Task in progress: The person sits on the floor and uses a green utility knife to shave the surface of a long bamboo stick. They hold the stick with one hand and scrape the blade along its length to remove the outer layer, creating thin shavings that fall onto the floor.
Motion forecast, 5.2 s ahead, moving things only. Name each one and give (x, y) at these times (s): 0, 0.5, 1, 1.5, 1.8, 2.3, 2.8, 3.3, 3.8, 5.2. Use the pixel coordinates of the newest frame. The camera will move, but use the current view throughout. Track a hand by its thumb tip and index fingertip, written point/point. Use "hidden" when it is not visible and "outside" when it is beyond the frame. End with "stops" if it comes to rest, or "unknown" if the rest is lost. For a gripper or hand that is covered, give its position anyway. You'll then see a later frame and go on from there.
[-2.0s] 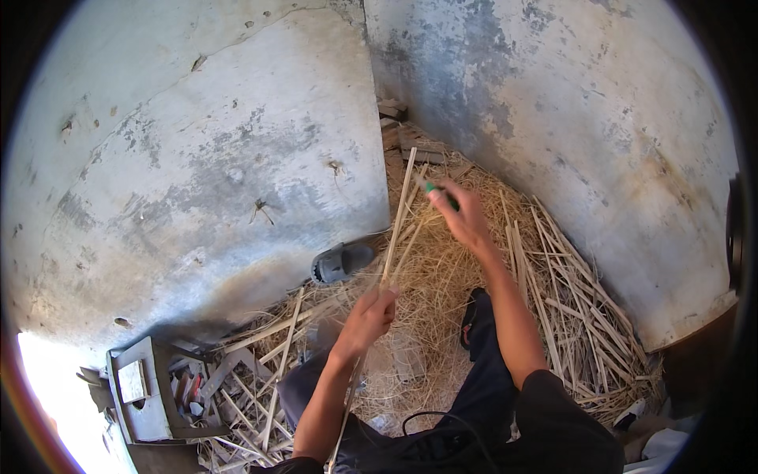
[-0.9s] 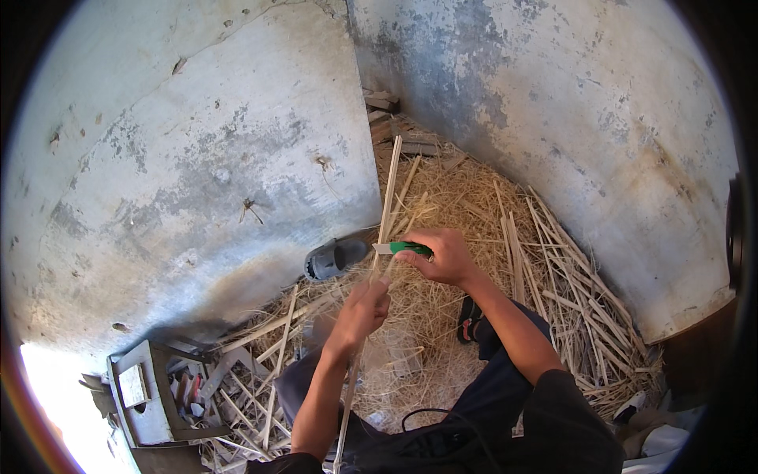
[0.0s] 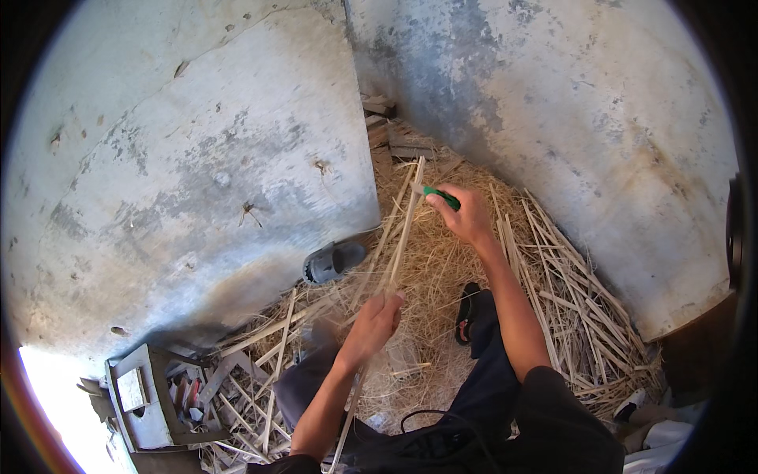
green utility knife: (439, 196) (481, 169) (471, 187) (470, 190) (471, 188) (449, 192) (410, 258) (411, 251) (415, 238) (454, 186)
long bamboo stick: (388, 299) (417, 310) (404, 298) (404, 297) (406, 300) (385, 292) (377, 287) (377, 288) (377, 291) (399, 304)
left hand: (401, 293)/(393, 321) (422, 312)/(412, 334) (411, 299)/(426, 304) (411, 289)/(409, 267) (406, 288)/(419, 282) (400, 291)/(395, 305) (391, 283)/(387, 281) (387, 283)/(380, 279) (388, 287)/(380, 289) (408, 307)/(396, 303)
right hand: (429, 198)/(433, 197) (473, 167)/(476, 170) (445, 187)/(438, 177) (444, 189)/(444, 179) (443, 190)/(443, 178) (447, 195)/(436, 195) (402, 269)/(405, 257) (401, 260)/(407, 250) (405, 246)/(411, 235) (446, 183)/(453, 186)

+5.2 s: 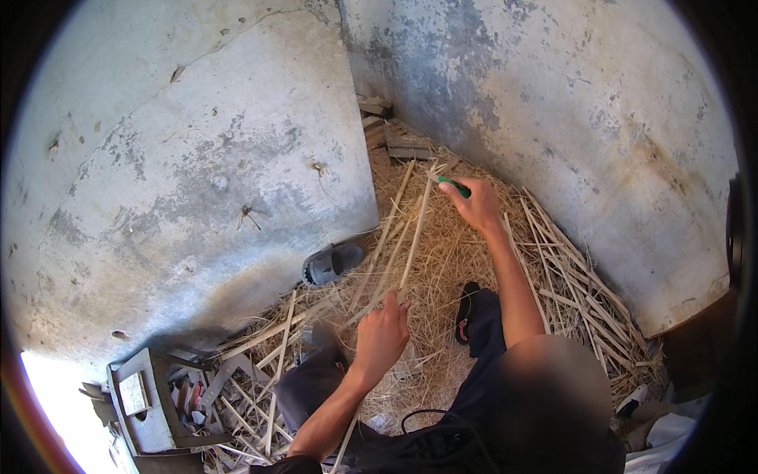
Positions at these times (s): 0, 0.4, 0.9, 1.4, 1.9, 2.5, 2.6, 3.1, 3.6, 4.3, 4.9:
green utility knife: (451, 185) (487, 167) (426, 223) (408, 257) (403, 261) (402, 253) (403, 252) (407, 243) (420, 223) (423, 215) (482, 168)
long bamboo stick: (398, 305) (408, 301) (383, 292) (377, 288) (373, 289) (372, 290) (372, 290) (375, 291) (381, 295) (382, 298) (401, 294)
left hand: (407, 307)/(394, 304) (420, 309)/(405, 304) (394, 290)/(384, 292) (388, 284)/(378, 288) (381, 282)/(379, 286) (381, 282)/(377, 290) (382, 283)/(376, 290) (383, 284)/(377, 291) (388, 289)/(382, 296) (392, 292)/(384, 297) (406, 297)/(405, 307)
right hand: (443, 182)/(449, 185) (478, 162)/(472, 170) (419, 228)/(425, 227) (403, 265)/(408, 256) (398, 270)/(402, 259) (397, 264)/(402, 254) (398, 262)/(403, 253) (402, 254)/(406, 245) (412, 231)/(415, 226) (417, 221)/(419, 217) (476, 172)/(477, 174)

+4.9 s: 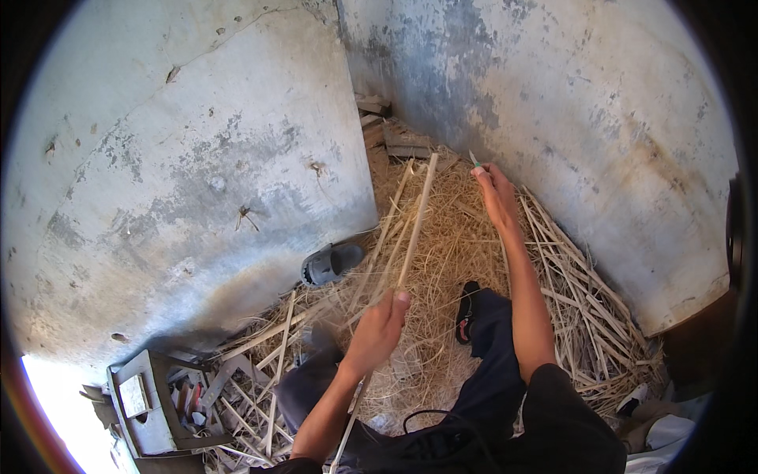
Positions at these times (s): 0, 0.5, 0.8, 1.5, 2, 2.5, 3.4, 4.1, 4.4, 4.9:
green utility knife: (480, 167) (445, 202) (446, 205) (415, 233) (408, 234) (409, 224) (448, 180) (439, 193) (429, 202) (446, 204)
long bamboo stick: (399, 295) (397, 293) (397, 295) (379, 292) (377, 293) (376, 295) (394, 306) (385, 297) stops
left hand: (404, 299)/(404, 308) (403, 295)/(407, 305) (403, 288)/(404, 282) (390, 280)/(388, 272) (387, 279)/(385, 273) (385, 281)/(384, 276) (403, 297)/(400, 292) (394, 286)/(398, 282) (386, 283)/(405, 284) (387, 285)/(407, 289)
right hand: (474, 171)/(474, 173) (425, 204)/(417, 200) (423, 208)/(415, 201) (406, 240)/(410, 230) (401, 244)/(405, 228) (401, 232)/(406, 218) (439, 177)/(442, 175) (436, 192)/(431, 193) (425, 203)/(420, 199) (419, 211)/(419, 199)

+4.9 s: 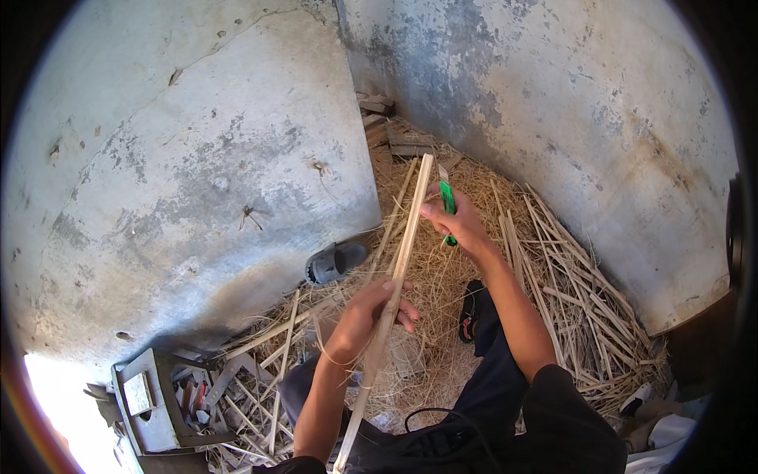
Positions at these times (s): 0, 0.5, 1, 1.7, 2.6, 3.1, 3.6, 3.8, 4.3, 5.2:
green utility knife: (449, 203) (440, 196) (404, 251) (399, 240) (408, 225) (418, 213) (433, 197) stops
long bamboo stick: (392, 296) (382, 292) (369, 286) (364, 286) (372, 295) (378, 298) (385, 306) (386, 307) (383, 309) (380, 311)
left hand: (389, 283)/(410, 287) (396, 298)/(395, 314) (382, 279)/(386, 295) (374, 277)/(371, 297) (382, 275)/(389, 281) (384, 281)/(387, 296) (396, 293)/(395, 305) (395, 295)/(392, 308) (394, 302)/(394, 297) (390, 309)/(384, 313)
right hand: (422, 209)/(422, 197) (428, 203)/(424, 201) (394, 261)/(399, 249) (393, 243)/(399, 230) (398, 233)/(405, 225) (406, 220)/(410, 210) (420, 201)/(425, 196) (422, 199)/(426, 195) (420, 199)/(424, 195) (423, 194)/(427, 190)

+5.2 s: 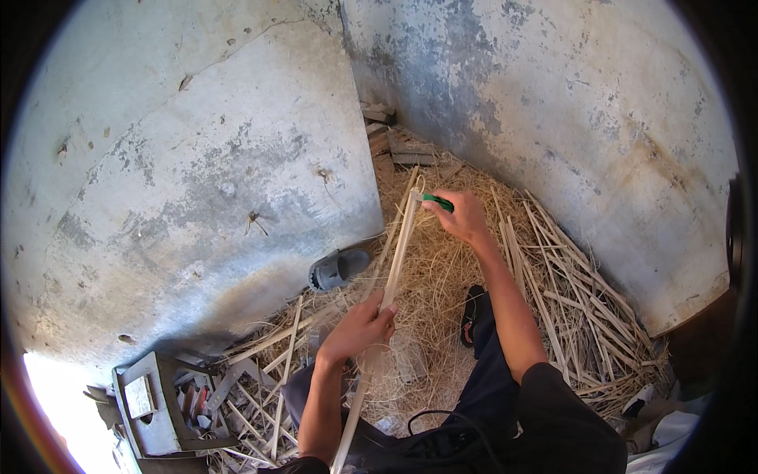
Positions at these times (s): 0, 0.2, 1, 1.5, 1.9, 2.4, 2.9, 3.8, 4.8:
green utility knife: (435, 200) (469, 174) (453, 202) (448, 205) (462, 196) (417, 231) (399, 253) (419, 226) (402, 239)
long bamboo stick: (385, 313) (418, 322) (395, 305) (396, 306) (402, 304) (380, 292) (371, 288) stops
left hand: (395, 310)/(389, 315) (408, 325)/(408, 329) (404, 290)/(398, 314) (408, 291)/(416, 311) (409, 334)/(396, 350) (390, 299)/(381, 323) (378, 287)/(374, 295) (386, 289)/(376, 298) (380, 284)/(371, 298)
right hand: (426, 199)/(430, 196) (456, 174)/(461, 174) (436, 196)/(420, 194) (425, 208)/(417, 201) (439, 190)/(432, 186) (408, 235)/(406, 236) (390, 261)/(393, 252) (408, 233)/(414, 227) (393, 247)/(399, 242)

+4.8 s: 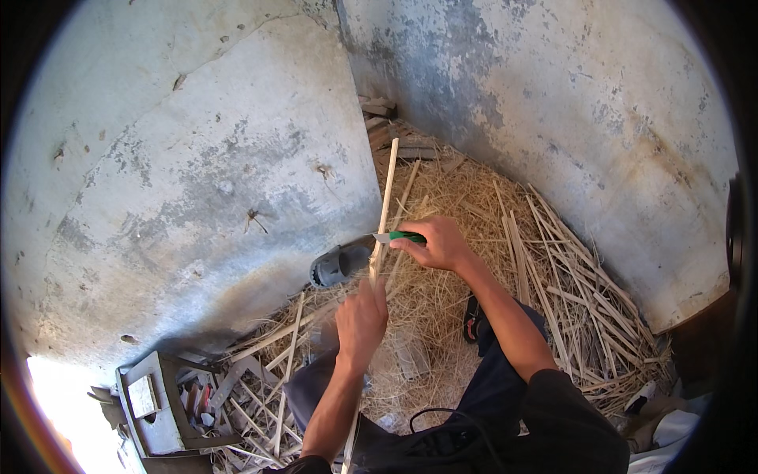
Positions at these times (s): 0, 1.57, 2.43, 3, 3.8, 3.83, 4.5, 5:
green utility knife: (403, 236) (437, 210) (404, 250) (416, 222) (461, 177) (458, 178) (410, 246) (409, 238)
long bamboo stick: (371, 289) (394, 299) (374, 294) (381, 300) (392, 300) (390, 300) (373, 297) (375, 297)
left hand: (381, 282)/(372, 296) (413, 289)/(396, 278) (381, 275)/(380, 286) (389, 283)/(384, 291) (407, 291)/(396, 292) (403, 290)/(394, 292) (382, 279)/(387, 289) (391, 275)/(384, 291)
right hand: (393, 245)/(400, 239) (413, 211)/(407, 211) (394, 260)/(401, 247) (406, 227)/(413, 221) (458, 173)/(449, 182) (452, 177)/(444, 185) (400, 254)/(405, 245) (400, 248)/(406, 238)

